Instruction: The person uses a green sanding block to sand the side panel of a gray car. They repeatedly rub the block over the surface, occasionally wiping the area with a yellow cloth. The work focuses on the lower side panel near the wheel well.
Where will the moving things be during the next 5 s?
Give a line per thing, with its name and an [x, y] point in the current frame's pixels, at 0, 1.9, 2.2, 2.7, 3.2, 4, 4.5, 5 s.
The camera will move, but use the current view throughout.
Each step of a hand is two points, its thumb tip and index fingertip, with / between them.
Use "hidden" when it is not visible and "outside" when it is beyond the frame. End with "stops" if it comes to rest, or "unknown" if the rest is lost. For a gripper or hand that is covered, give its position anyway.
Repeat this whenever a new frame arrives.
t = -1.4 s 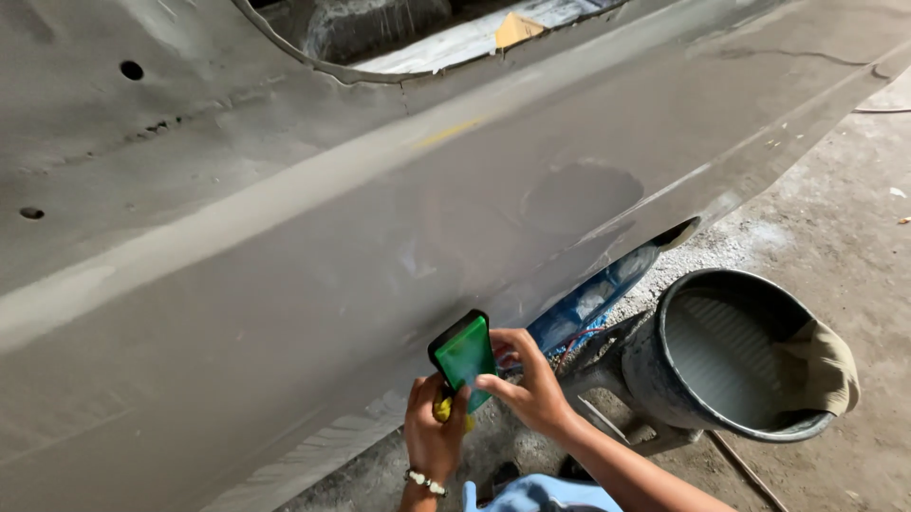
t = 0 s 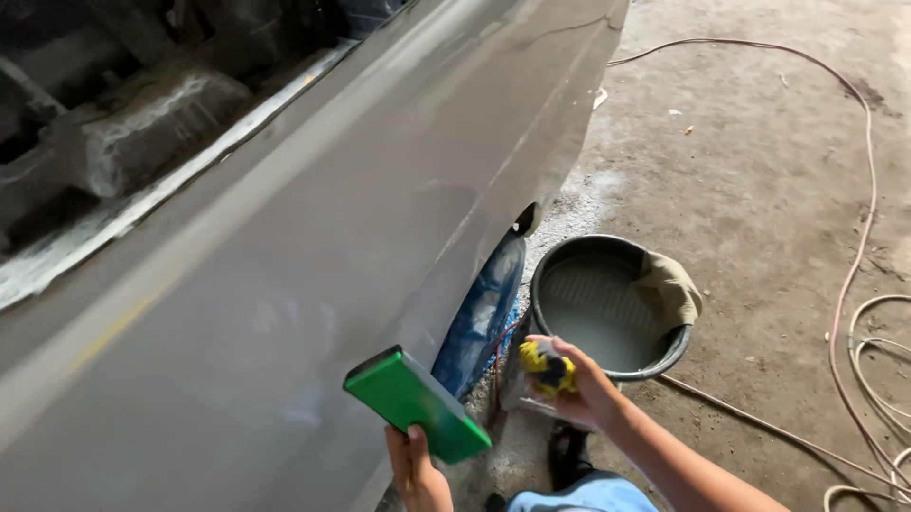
green sanding block: [417, 405] hidden [548, 331] [382, 288] [289, 393] [152, 454] outside outside
yellow and black cloth: [548, 367] [577, 330] [554, 266] [372, 142] [32, 465] [298, 353] [322, 374] [340, 390]
left hand: [411, 425]/[407, 407] [601, 392]/[570, 370] [567, 291]/[538, 272] [415, 277]/[365, 262] [307, 361]/[254, 419] [142, 421]/outside outside outside
right hand: [556, 340]/[531, 341] [557, 321]/[562, 331] [551, 247]/[547, 249] [346, 156]/[321, 107] outside [329, 351]/[306, 377] [475, 398]/[473, 422] [359, 391]/[315, 430]

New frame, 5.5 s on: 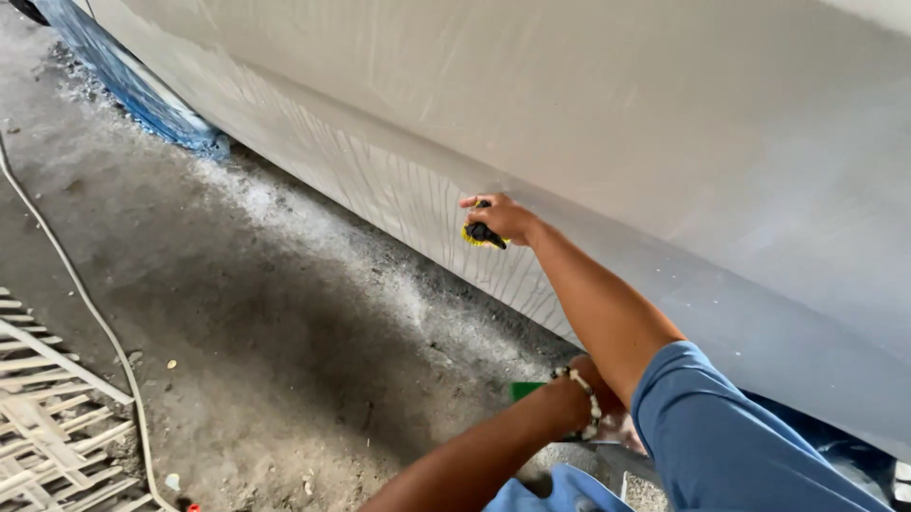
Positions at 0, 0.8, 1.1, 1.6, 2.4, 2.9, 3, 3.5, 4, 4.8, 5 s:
green sanding block: [534, 393] [652, 258] [627, 94] [655, 63] [577, 39] [649, 150] [629, 152] [502, 70] [545, 10] [444, 20] [538, 139]
yellow and black cloth: [483, 232] [910, 188] outside outside [892, 34] [795, 2] [767, 2] outside outside outside outside
left hand: [564, 383]/[561, 328] [674, 295]/[640, 226] [674, 115]/[616, 80] [702, 86]/[647, 60] [607, 31]/[552, 5] [676, 147]/[621, 116] [658, 147]/[600, 115] [542, 55]/[479, 36] [596, 37]/outside [479, 24]/outside [556, 139]/[513, 106]
right hand: [466, 222]/[458, 211] [858, 162]/[885, 157] outside outside [868, 64]/[879, 17] [770, 20]/outside outside outside outside outside outside

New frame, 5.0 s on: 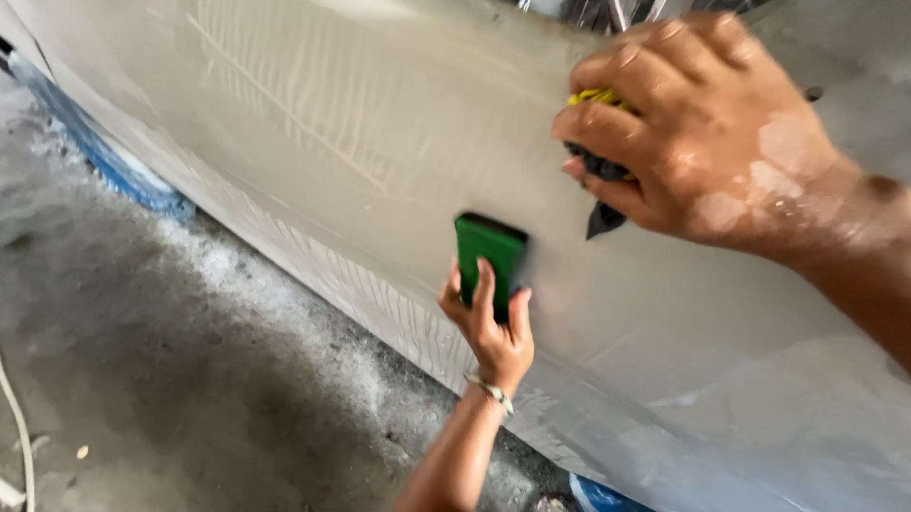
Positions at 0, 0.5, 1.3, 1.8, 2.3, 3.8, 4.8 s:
green sanding block: [488, 274] [468, 218] [506, 258] [464, 228] [447, 197] [571, 276] [554, 237]
yellow and black cloth: [601, 149] [604, 134] [615, 150] [606, 154] [591, 152] [778, 211] [841, 209]
left hand: [508, 274]/[460, 243] [498, 253]/[447, 228] [522, 264]/[481, 238] [520, 249]/[468, 225] [490, 206]/[441, 180] [612, 277]/[555, 243] [610, 240]/[545, 211]
right hand: [588, 166]/[577, 124] [597, 175]/[582, 112] [622, 186]/[581, 129] [616, 190]/[578, 133] [605, 188]/[561, 134] [766, 220]/[741, 197] [825, 237]/[814, 155]

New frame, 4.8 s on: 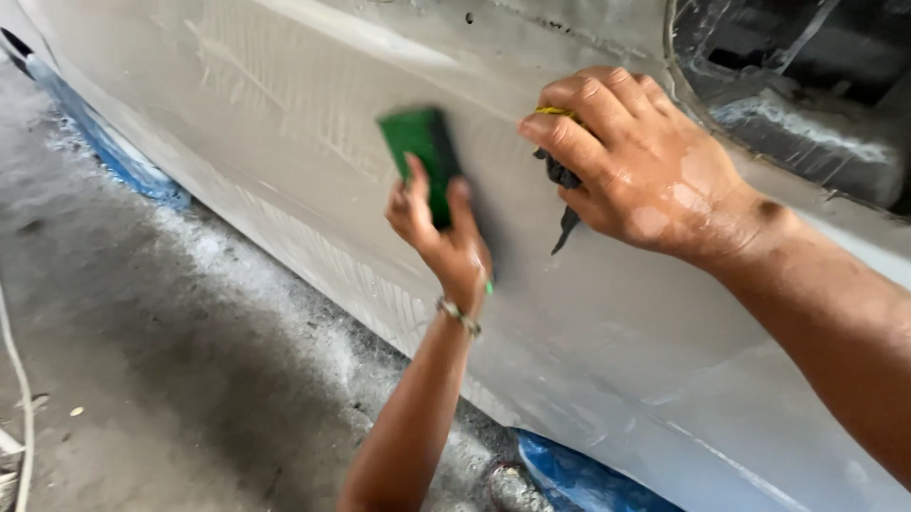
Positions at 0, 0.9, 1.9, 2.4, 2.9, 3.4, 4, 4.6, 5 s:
green sanding block: [434, 189] [470, 239] [407, 168] [400, 213] [370, 228] [437, 240] [391, 224] [409, 219] [399, 250]
yellow and black cloth: [561, 162] [644, 204] [455, 90] [460, 100] [457, 116] [418, 98] [374, 57] [456, 106] [476, 107]
left hand: [475, 196]/[428, 169] [500, 239]/[460, 217] [441, 160]/[396, 141] [417, 204]/[381, 196] [386, 213]/[358, 213] [463, 243]/[420, 220] [416, 217]/[381, 205] [425, 204]/[385, 186] [401, 230]/[367, 220]
right hand: [569, 186]/[527, 123] [617, 220]/[627, 191] [475, 89]/[496, 72] [451, 110]/[454, 80] [447, 122]/[453, 99] [409, 85]/[415, 76] [406, 73]/[417, 51] [446, 107]/[458, 86] [454, 105]/[469, 80]

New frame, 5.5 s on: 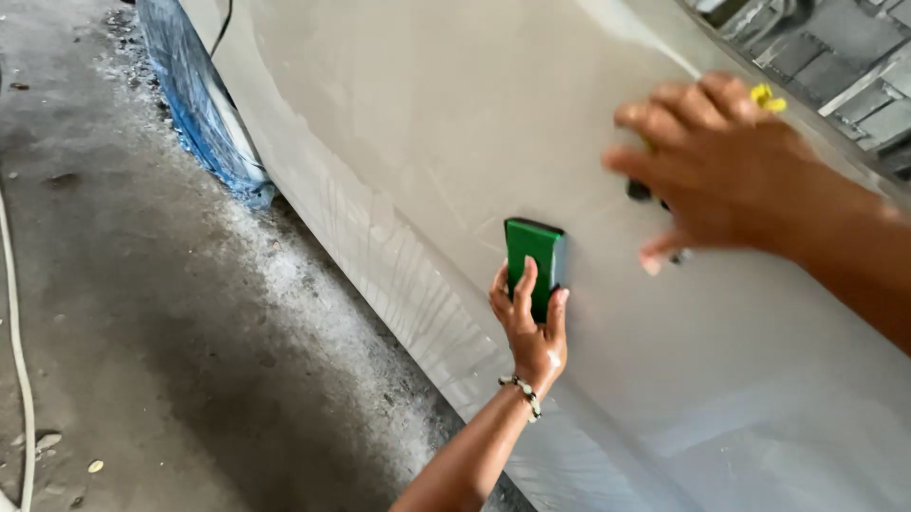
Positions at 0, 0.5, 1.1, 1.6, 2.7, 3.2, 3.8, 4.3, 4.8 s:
green sanding block: [534, 277] [529, 264] [543, 264] [508, 153] [458, 194] [412, 188] [375, 183] [439, 259] [484, 289]
yellow and black cloth: [648, 182] [638, 184] [556, 94] [591, 121] [540, 119] [531, 125] [525, 116] [539, 118] [539, 130]
left hand: [562, 295]/[530, 262] [563, 283]/[536, 246] [571, 278]/[546, 239] [528, 159]/[504, 115] [475, 188]/[442, 154] [434, 189]/[402, 163] [396, 179]/[365, 164] [447, 242]/[414, 224] [501, 295]/[472, 269]
right hand: [651, 269]/[617, 158] [637, 176]/[643, 162] [537, 94]/[552, 67] [563, 114]/[571, 98] [523, 121]/[529, 92] [521, 122]/[525, 95] [520, 118]/[522, 90] [533, 116]/[535, 90] [536, 149]/[531, 102]

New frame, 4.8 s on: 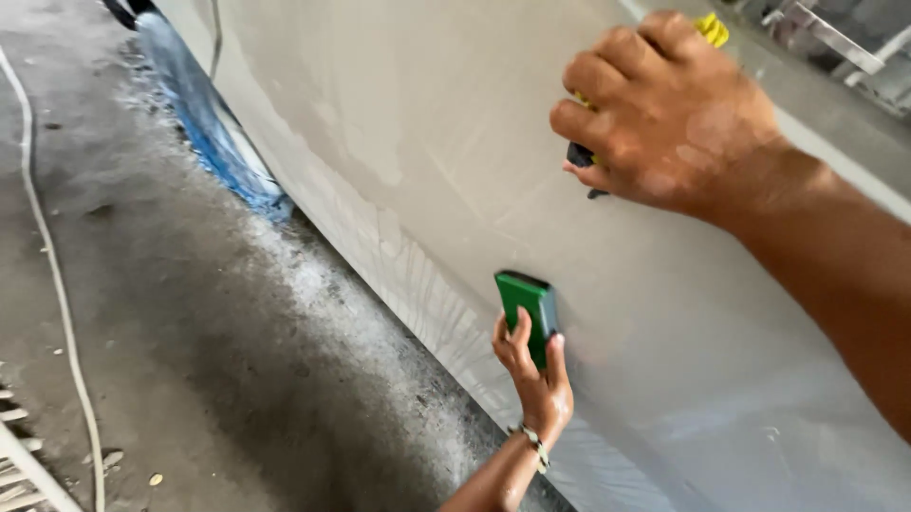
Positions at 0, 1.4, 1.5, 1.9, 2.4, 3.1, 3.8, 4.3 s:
green sanding block: [531, 327] [457, 123] [479, 169] [470, 191] [428, 183] [446, 266] [443, 280] [433, 270]
yellow and black cloth: [584, 148] [539, 70] [534, 74] [539, 85] [534, 97] [543, 98] stops
left hand: [552, 333]/[516, 305] [491, 126]/[445, 80] [516, 167]/[473, 126] [505, 189]/[462, 155] [460, 185]/[416, 156] [459, 253]/[423, 237] [440, 261]/[411, 251] [429, 250]/[401, 240]
right hand: [582, 170]/[571, 117] [496, 56]/[536, 59] [494, 61]/[533, 59] [511, 69]/[545, 61] [519, 78]/[542, 66] [526, 83]/[550, 71] [537, 85]/[561, 79] [531, 83]/[558, 71]

